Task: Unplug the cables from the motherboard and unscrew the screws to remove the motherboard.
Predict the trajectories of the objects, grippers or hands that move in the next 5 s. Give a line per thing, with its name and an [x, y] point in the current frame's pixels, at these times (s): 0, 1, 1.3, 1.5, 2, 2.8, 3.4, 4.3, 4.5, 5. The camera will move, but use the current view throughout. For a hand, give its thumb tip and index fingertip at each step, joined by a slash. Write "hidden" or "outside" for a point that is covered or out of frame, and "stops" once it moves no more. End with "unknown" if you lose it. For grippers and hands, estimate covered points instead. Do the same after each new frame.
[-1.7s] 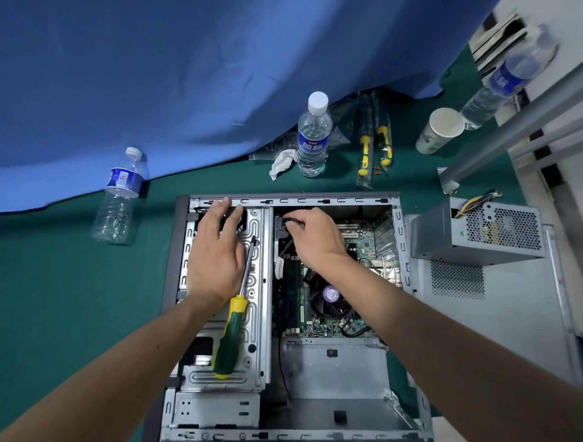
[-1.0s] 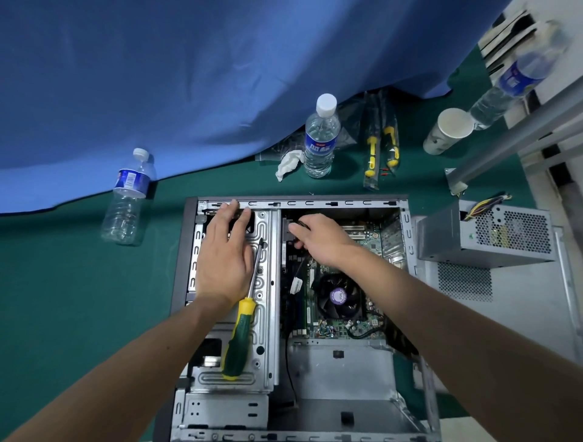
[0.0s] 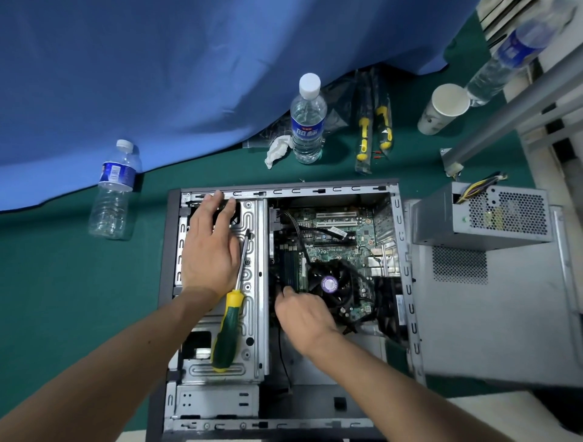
black multi-wire power cable: [314, 296] [303, 290] [303, 284] [303, 282] [299, 282] outside [501, 440] outside outside outside
left hand: [228, 230]/[226, 203] [228, 230]/[226, 204] [227, 231]/[226, 204] [228, 231]/[226, 204] [229, 232]/[227, 204] [232, 234]/[234, 201] [316, 330]/[322, 332] [309, 327]/[320, 332] [307, 322]/[320, 333] [267, 297]/[257, 265]
right hand: [303, 308]/[285, 290] [271, 208]/[274, 214] [274, 207]/[272, 222] [275, 209]/[272, 224] [301, 211]/[303, 223] [388, 264]/[376, 259] [399, 272]/[389, 267] [380, 266]/[375, 257] [318, 359]/[322, 317] [325, 350]/[302, 321]

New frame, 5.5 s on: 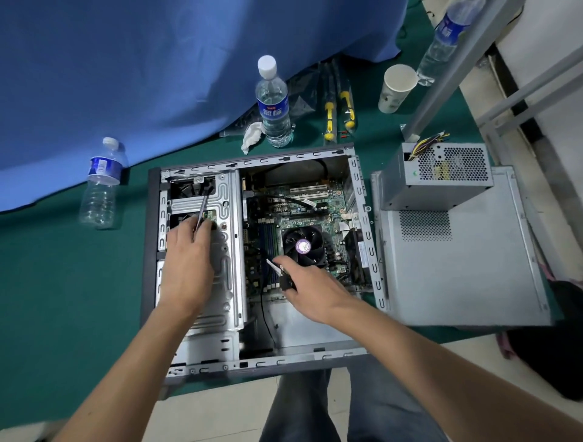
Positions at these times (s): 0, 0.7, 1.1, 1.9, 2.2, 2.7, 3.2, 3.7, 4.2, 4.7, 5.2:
green and yellow screwdriver: [197, 235] [186, 250] stops
black multi-wire power cable: [286, 282] [285, 323] [283, 319] [286, 330] stops
left hand: [196, 257]/[199, 224] [226, 210]/[232, 181] stops
right hand: [288, 285]/[273, 257] [268, 282]/[260, 282] [262, 265]/[260, 274] [263, 237]/[259, 242] [253, 239]/[245, 239] [244, 241]/[240, 240] [239, 240]/[242, 240] [236, 243]/[242, 244] [238, 241]/[245, 244] [238, 241]/[244, 243] [237, 242]/[241, 241]

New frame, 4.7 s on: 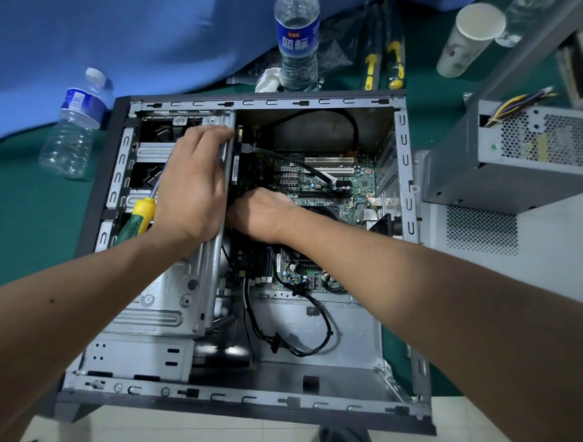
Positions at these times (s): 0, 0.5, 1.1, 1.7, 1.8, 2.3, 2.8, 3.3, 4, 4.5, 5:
black multi-wire power cable: [276, 341] [276, 342] [278, 342] [269, 348] [272, 354] [307, 197] [338, 118] [324, 89] [317, 96] [362, 148] [456, 10]
left hand: [209, 159]/[224, 129] [210, 159]/[223, 128] [208, 161]/[223, 130] [209, 159]/[223, 128] [210, 158]/[224, 129] [214, 160]/[226, 130] [212, 168]/[229, 130] [311, 144]/[297, 81] [290, 85]/[310, 111] [359, 99]/[386, 105] [240, 168]/[234, 73]
right hand: [226, 214]/[235, 219] [225, 216]/[232, 216] [225, 219]/[234, 224] [242, 231]/[241, 232] [251, 245]/[251, 252] [331, 170]/[346, 190] [383, 104]/[388, 135] [390, 14]/[409, 21] [328, 135]/[328, 116] [317, 201]/[336, 168] [439, 61]/[477, 34]

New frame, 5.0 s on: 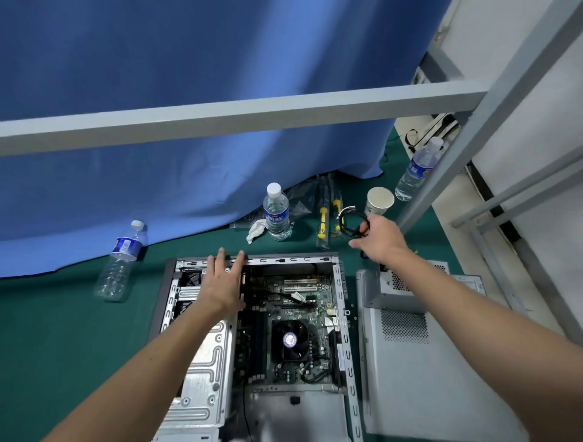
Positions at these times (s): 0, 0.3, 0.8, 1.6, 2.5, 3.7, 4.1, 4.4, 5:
black multi-wire power cable: [353, 222] [345, 244] [359, 246] stops
black SATA data cable with white label: [287, 294] [287, 294] [287, 294] [287, 294] [281, 298] [291, 290] [277, 295] [270, 296] [270, 301]
left hand: [244, 301]/[241, 245] [242, 301]/[239, 246] [242, 296]/[238, 247] [231, 304]/[232, 278] stops
right hand: [350, 243]/[363, 235] [349, 257]/[349, 239] [315, 270]/[326, 248] [332, 270]/[331, 246] [244, 296]/[247, 285] [305, 296]/[292, 292] [283, 300]/[278, 290] [255, 314]/[272, 292] [273, 300]/[264, 290]

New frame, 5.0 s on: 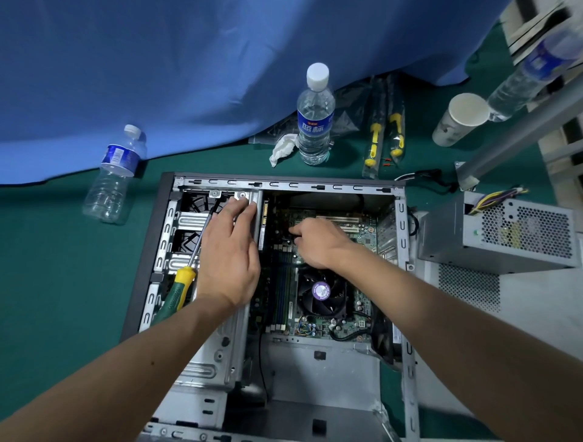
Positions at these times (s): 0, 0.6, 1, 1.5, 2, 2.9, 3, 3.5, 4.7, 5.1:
black SATA data cable with white label: [296, 240] [293, 239] [292, 260] [292, 261] [296, 240] [346, 274] [335, 260] [294, 255] [420, 169] [416, 163]
left hand: [245, 236]/[248, 206] [246, 236]/[247, 206] [245, 237]/[249, 206] [244, 237]/[248, 206] [245, 239]/[248, 207] [261, 242]/[259, 216] [275, 262]/[262, 231] [278, 267]/[299, 273] [259, 273]/[266, 172] [274, 259]/[264, 202]
right hand: [301, 240]/[290, 226] [299, 232]/[291, 229] [295, 231]/[294, 231] [301, 231]/[297, 236] [289, 231]/[296, 228] [335, 232]/[337, 212] [339, 228]/[343, 213] [320, 257]/[322, 212] [405, 169]/[422, 165] [382, 212]/[406, 176]

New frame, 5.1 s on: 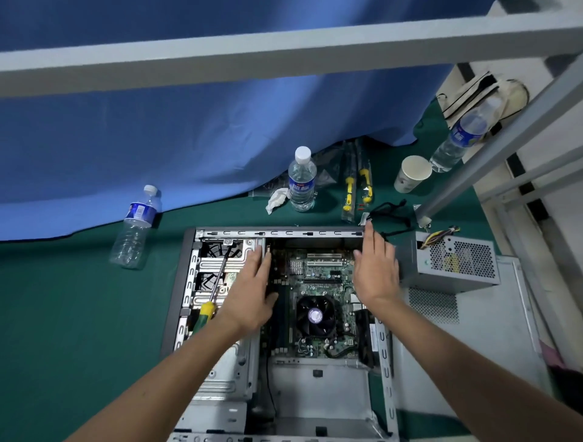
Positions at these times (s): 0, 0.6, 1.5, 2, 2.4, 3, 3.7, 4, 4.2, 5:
black sleeved fan cable: [341, 354] [341, 354] [341, 354] [341, 354] [341, 354] [345, 355] [350, 357] [348, 355] [348, 355] [332, 366]
left hand: [277, 291]/[267, 247] [269, 286]/[261, 254] [270, 290]/[259, 251] [271, 290]/[258, 251] [271, 290]/[258, 252] [338, 334]/[341, 322] [341, 342]/[342, 340] [340, 339]/[343, 341] [335, 338]/[340, 342] [296, 353]/[296, 349]
right hand: [357, 250]/[372, 222] [363, 248]/[372, 222] [366, 247]/[374, 225] [366, 250]/[373, 234] stops

